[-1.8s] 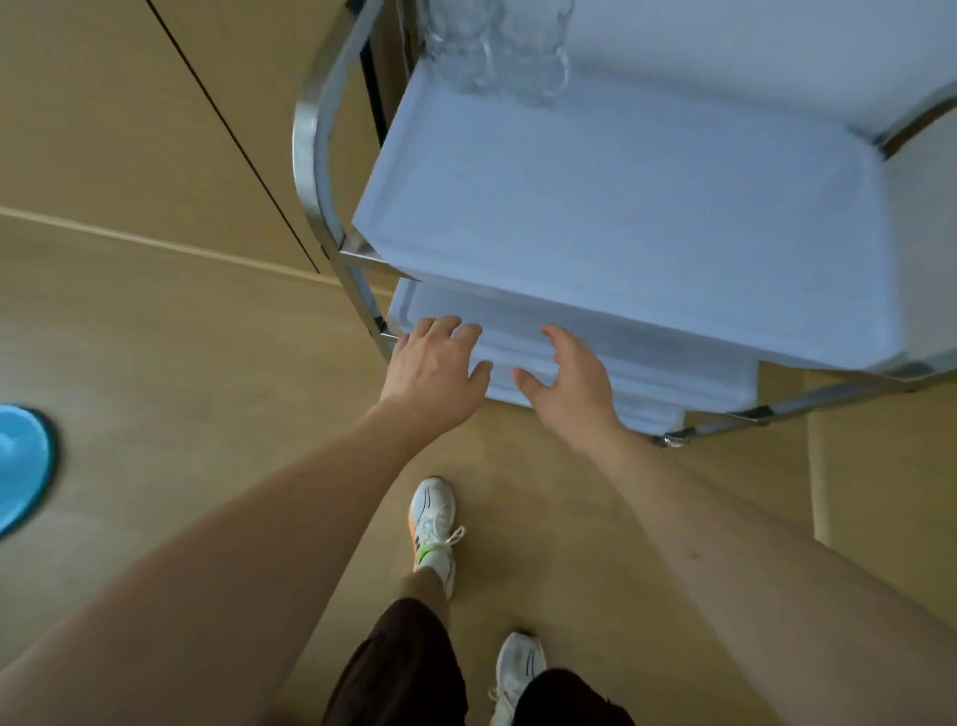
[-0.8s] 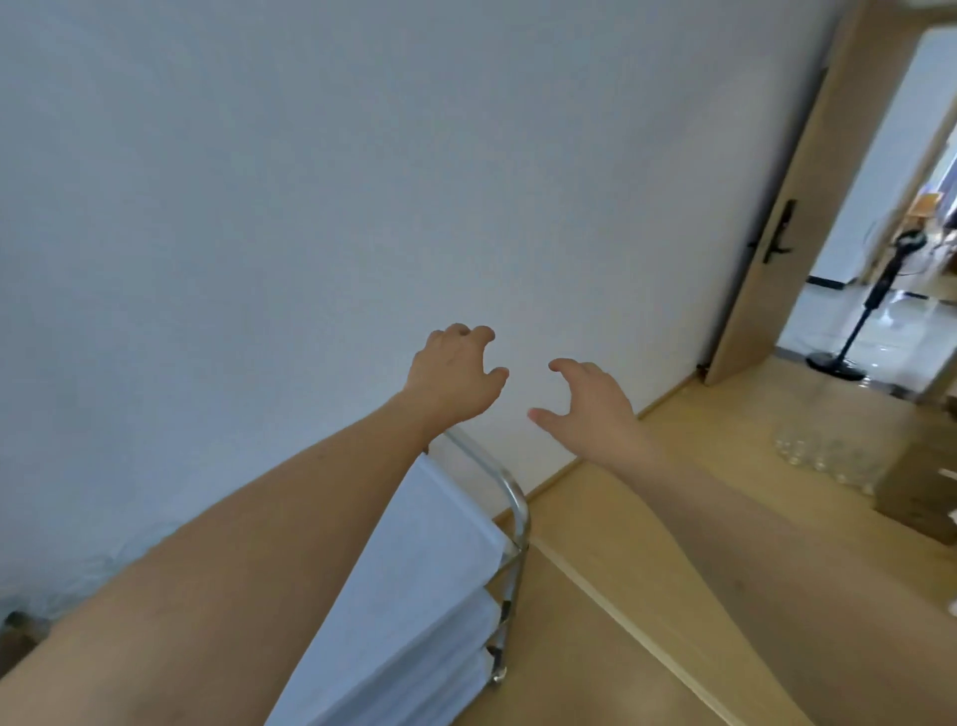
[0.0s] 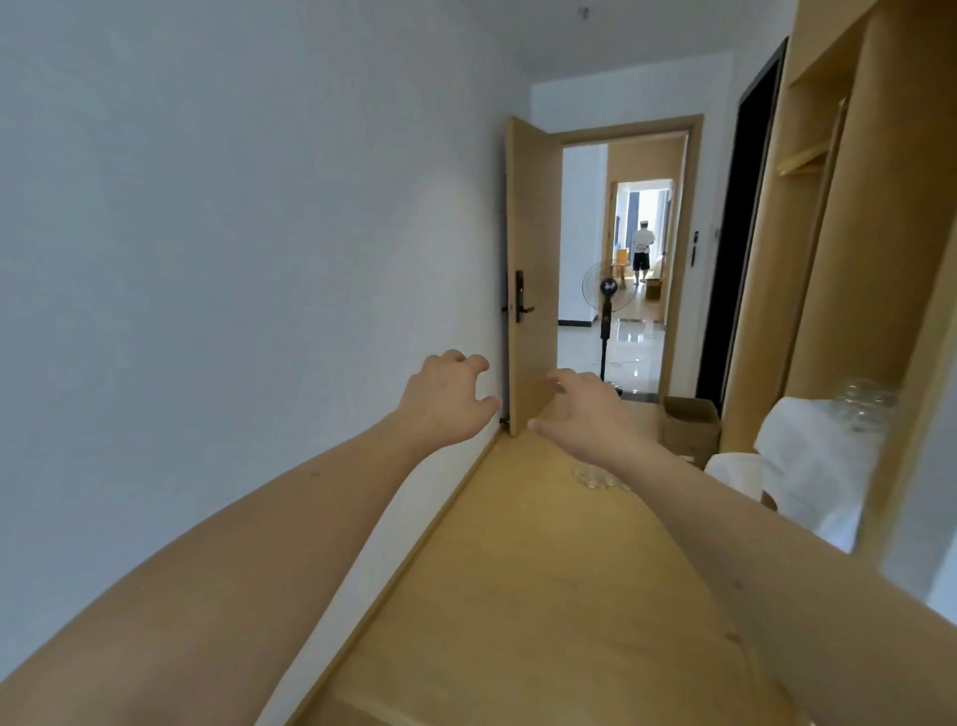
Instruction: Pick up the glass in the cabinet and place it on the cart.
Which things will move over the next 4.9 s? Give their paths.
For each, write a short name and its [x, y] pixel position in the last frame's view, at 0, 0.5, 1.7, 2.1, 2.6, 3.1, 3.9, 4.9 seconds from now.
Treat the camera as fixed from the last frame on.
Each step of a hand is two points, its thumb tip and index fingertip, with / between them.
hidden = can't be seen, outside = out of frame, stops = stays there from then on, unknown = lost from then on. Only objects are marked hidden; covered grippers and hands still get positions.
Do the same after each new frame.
left hand: [496, 394]/[481, 361] [609, 414]/[601, 386] [683, 358]/[681, 347] [728, 346]/[728, 334] [769, 350]/[777, 339] [800, 342]/[817, 333] [912, 354]/[945, 343] outside
right hand: [528, 420]/[551, 373] [632, 432]/[654, 396] [692, 376]/[716, 359] [734, 362]/[758, 348] [776, 365]/[805, 355] [806, 359]/[833, 354] [923, 368]/outside outside

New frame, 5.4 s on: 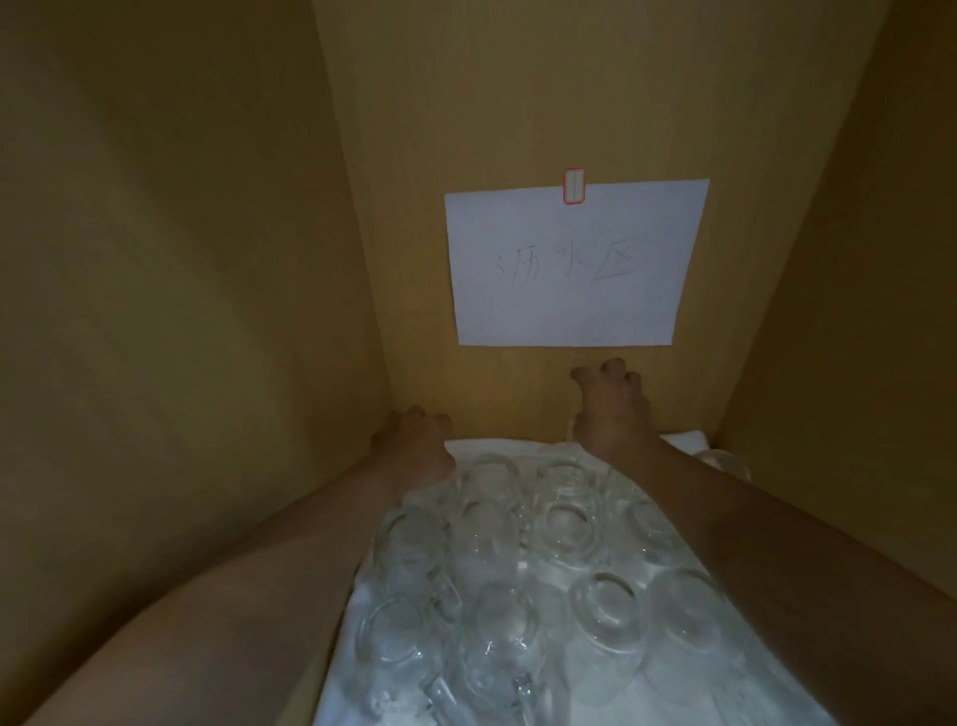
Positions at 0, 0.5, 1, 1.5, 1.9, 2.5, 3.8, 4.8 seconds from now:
clear glass mug with handle: [423, 476] [427, 485] [430, 486] [457, 395] [487, 337] [573, 386] hidden hidden
tall clear glass tumbler: hidden [563, 418] [566, 426] [564, 354] [642, 329] [790, 410] hidden hidden
left hand: [436, 462]/[443, 431] [444, 490]/[446, 457] [451, 494]/[439, 468] [469, 355]/[431, 358] [464, 325]/[490, 330] [566, 353]/[588, 369] unknown
right hand: [586, 415]/[575, 374] [544, 419]/[545, 384] [547, 424]/[560, 392] [579, 363]/[614, 359] [641, 343]/[639, 337] [787, 405]/[762, 439] unknown

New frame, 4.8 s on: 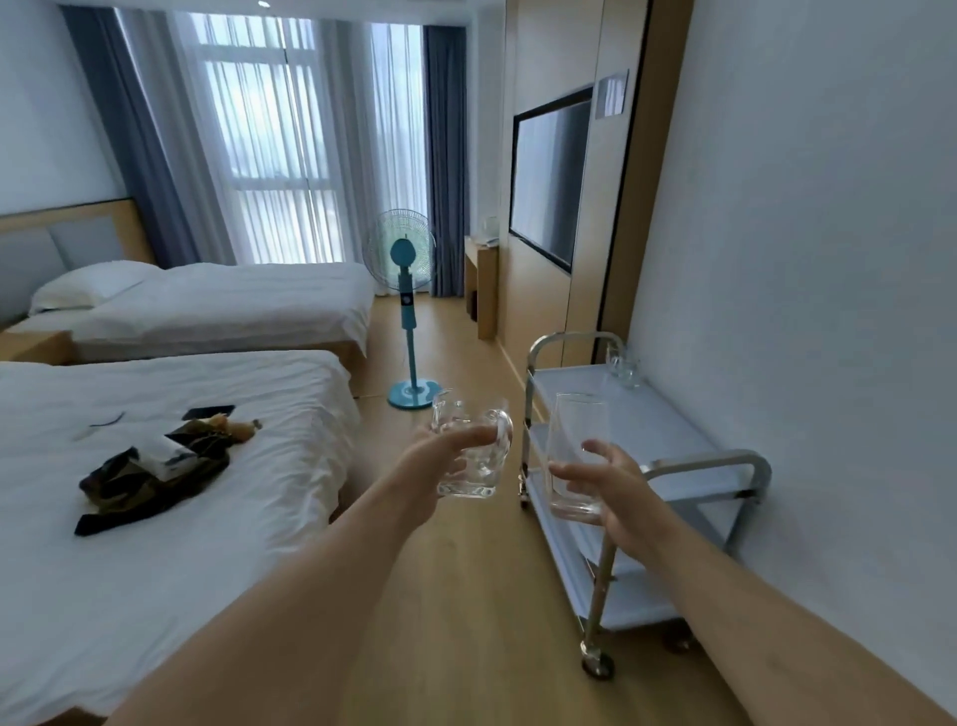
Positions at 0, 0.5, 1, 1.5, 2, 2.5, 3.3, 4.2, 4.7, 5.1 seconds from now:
clear glass mug with handle: [468, 446] [478, 435] [503, 395] [529, 391] [543, 366] [555, 369] [611, 388] [654, 395] [648, 390] [650, 388]
tall clear glass tumbler: [577, 455] [558, 437] [566, 393] [584, 395] [585, 380] [590, 391] [639, 394] [665, 401] [661, 397] [659, 391]
left hand: [502, 440]/[493, 432] [501, 422]/[492, 425] [526, 382]/[515, 387] [550, 374]/[538, 386] [554, 348]/[550, 363] [560, 352]/[558, 367] [616, 382]/[609, 373] [638, 385]/[666, 371] stops
right hand: [548, 469]/[573, 443] [534, 444]/[559, 430] [551, 390]/[566, 392] [569, 390]/[586, 396] [567, 375]/[590, 385] [571, 382]/[596, 397] [623, 384]/[649, 399] [646, 394]/[674, 406] [644, 389]/[671, 404] [642, 380]/[669, 400]

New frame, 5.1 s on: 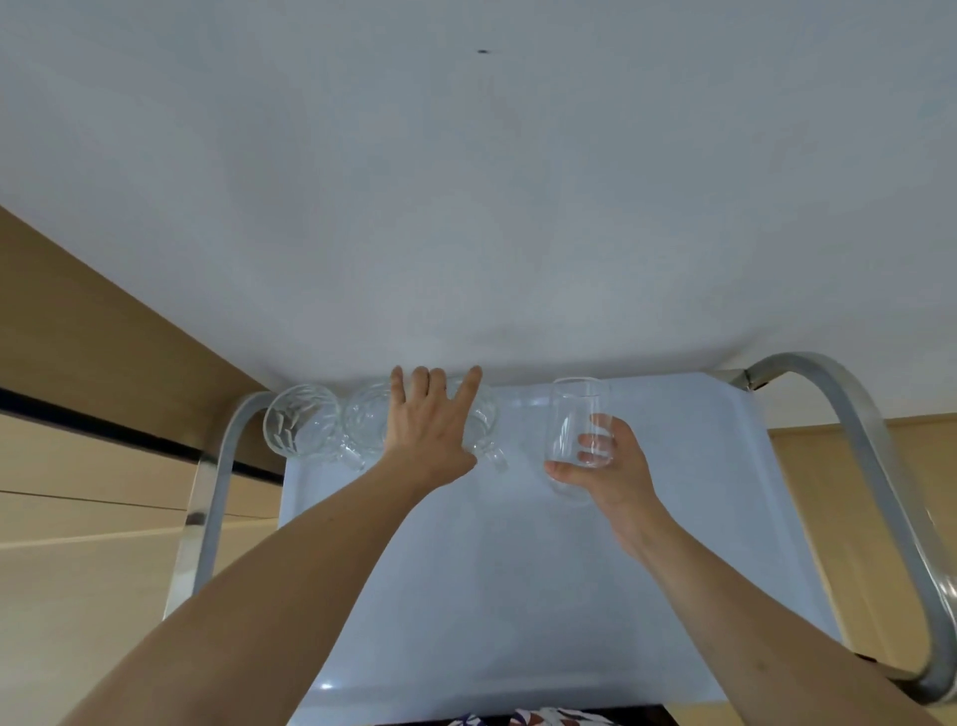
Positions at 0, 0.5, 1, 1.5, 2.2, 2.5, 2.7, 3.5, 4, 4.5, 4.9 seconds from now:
tall clear glass tumbler: [574, 434] [568, 464] [554, 518] [634, 684] outside outside outside [504, 623] [503, 582] [475, 519] [460, 466]
left hand: [471, 452]/[470, 362] [484, 449]/[460, 356] [438, 483]/[420, 424] [513, 676]/[478, 603] outside outside outside [462, 623]/[445, 596] [466, 586]/[453, 565] [458, 568]/[436, 540] [457, 567]/[435, 542]
right hand: [544, 465]/[584, 417] [531, 491]/[580, 443] [516, 548]/[564, 488] outside/[634, 633] outside outside outside [482, 651]/[509, 601] [480, 610]/[508, 565] [453, 548]/[477, 503] [440, 494]/[467, 454]

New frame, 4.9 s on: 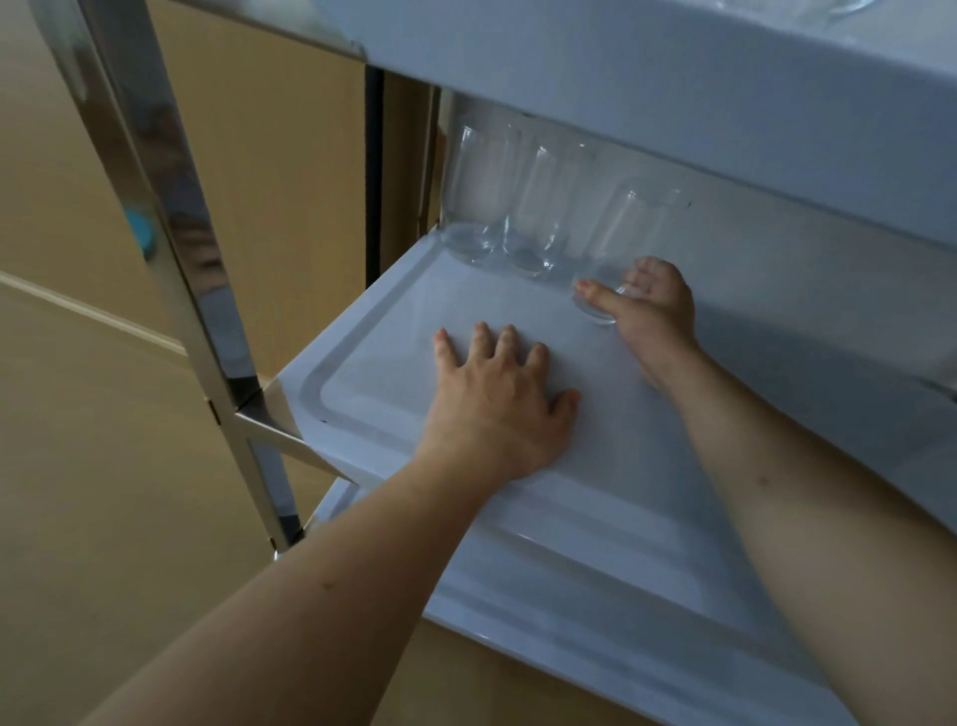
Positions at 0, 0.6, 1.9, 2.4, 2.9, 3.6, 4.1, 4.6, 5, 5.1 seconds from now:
tall clear glass tumbler: [630, 251] [619, 229] hidden hidden hidden hidden hidden hidden hidden hidden
left hand: [573, 384]/[534, 348] [574, 380]/[536, 338] [571, 405]/[552, 394] [704, 617]/[641, 511] unknown
right hand: [575, 281]/[634, 260] [570, 252]/[621, 237] [644, 462]/[694, 411] outside/[865, 588] unknown

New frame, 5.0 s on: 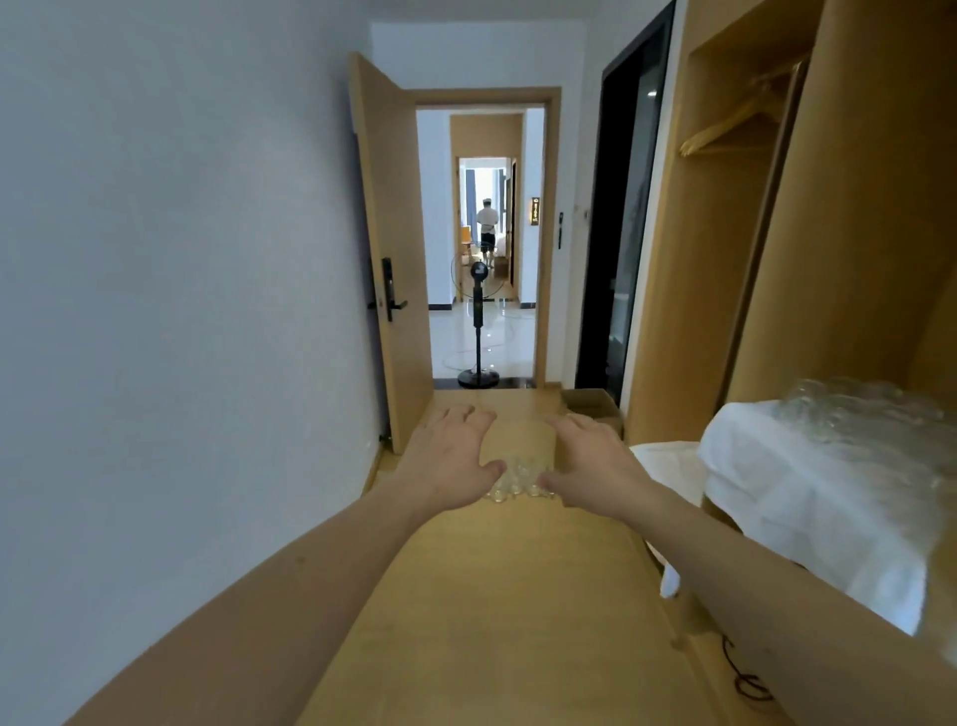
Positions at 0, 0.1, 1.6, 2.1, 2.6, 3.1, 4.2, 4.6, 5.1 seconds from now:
clear glass mug with handle: hidden hidden hidden [911, 406] [911, 406] [911, 406] [913, 413] [918, 387] [951, 313]
left hand: [504, 461]/[490, 411] [508, 453]/[496, 403] [709, 374]/[712, 355] [755, 359]/[768, 343] [798, 365]/[817, 349] [886, 358]/[899, 347] [941, 415]/[938, 414] [953, 388]/[945, 381] [948, 308]/[955, 313]
right hand: [533, 476]/[547, 409] [537, 470]/[551, 409] [717, 390]/[741, 368] [759, 377]/[792, 362] [802, 383]/[840, 371] [901, 376]/[941, 372] [935, 423]/outside [945, 400]/outside outside

